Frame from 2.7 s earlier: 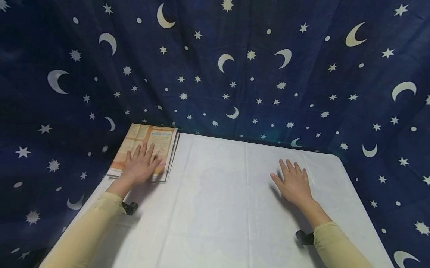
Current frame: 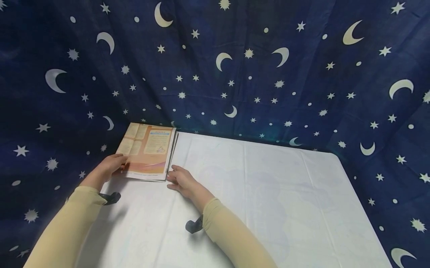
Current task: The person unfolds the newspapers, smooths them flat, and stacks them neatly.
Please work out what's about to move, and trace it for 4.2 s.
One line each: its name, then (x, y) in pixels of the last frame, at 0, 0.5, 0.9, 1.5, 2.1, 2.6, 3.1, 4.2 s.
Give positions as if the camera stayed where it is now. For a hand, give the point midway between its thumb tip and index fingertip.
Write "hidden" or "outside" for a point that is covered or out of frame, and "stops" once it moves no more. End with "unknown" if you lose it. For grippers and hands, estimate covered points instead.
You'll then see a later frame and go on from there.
newspaper with orange back page: hidden (146, 149) (155, 145) (176, 146) (201, 149) (230, 162) (247, 175) (252, 186)
right hand: (170, 170) (171, 170) (174, 167) (193, 160) (221, 161) (250, 172) (268, 187) (276, 195)

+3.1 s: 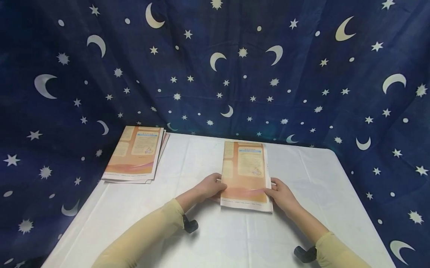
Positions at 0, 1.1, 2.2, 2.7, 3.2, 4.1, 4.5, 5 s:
newspaper with orange back page: (245, 174) (250, 185) (250, 185) (250, 185) (249, 185) (248, 183) (246, 181) (242, 182)
left hand: (226, 185) (230, 187) (235, 198) (233, 200) unknown
right hand: (266, 185) (275, 194) (276, 193) (274, 197) (273, 195) (271, 187) (259, 197) (236, 187)

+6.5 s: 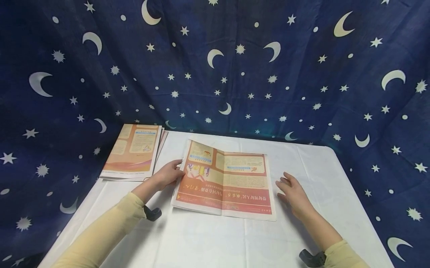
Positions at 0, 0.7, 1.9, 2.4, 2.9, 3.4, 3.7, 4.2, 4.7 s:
newspaper with orange back page: (224, 180) (225, 180) (234, 190) (235, 192) (235, 192) (234, 192) (234, 192) (235, 190) (235, 183)
left hand: (184, 168) (185, 172) (194, 177) (192, 177) (191, 175) (197, 182) (198, 176) (197, 165) (195, 151)
right hand: (283, 178) (284, 182) (282, 193) (284, 195) (284, 194) (285, 191) (287, 187) (278, 172) (281, 160)

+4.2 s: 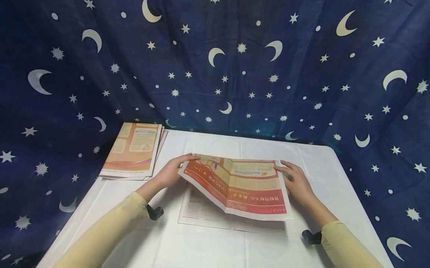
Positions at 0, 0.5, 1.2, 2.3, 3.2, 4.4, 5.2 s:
newspaper with orange back page: (235, 189) (236, 183) (239, 175) (244, 184) (243, 190) stops
left hand: (197, 165) (195, 150) (198, 147) (202, 158) (201, 166) (248, 197) unknown
right hand: (279, 172) (282, 160) (287, 156) (288, 166) (287, 173) (293, 182) (286, 186)

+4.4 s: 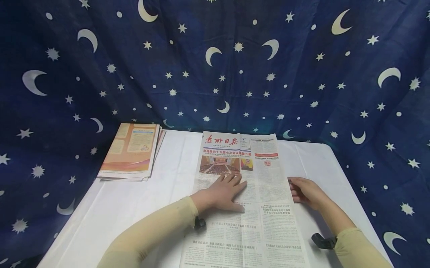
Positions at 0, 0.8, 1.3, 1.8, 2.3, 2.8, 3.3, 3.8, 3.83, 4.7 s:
right hand: (291, 180) (284, 184) (281, 183) (276, 184) (277, 183) (274, 182) (275, 182) (281, 183) (281, 183) (299, 183)

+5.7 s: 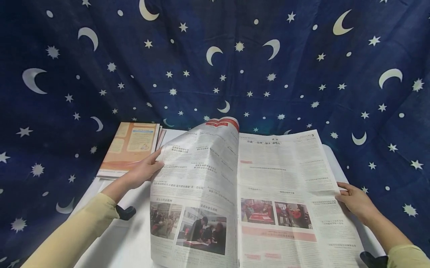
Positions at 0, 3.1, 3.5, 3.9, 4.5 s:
newspaper with orange back page: (242, 190) (251, 192) stops
left hand: (164, 155) (165, 171) (177, 174) (185, 186) (158, 168)
right hand: (341, 190) (358, 197) (335, 192) (317, 199) (290, 185)

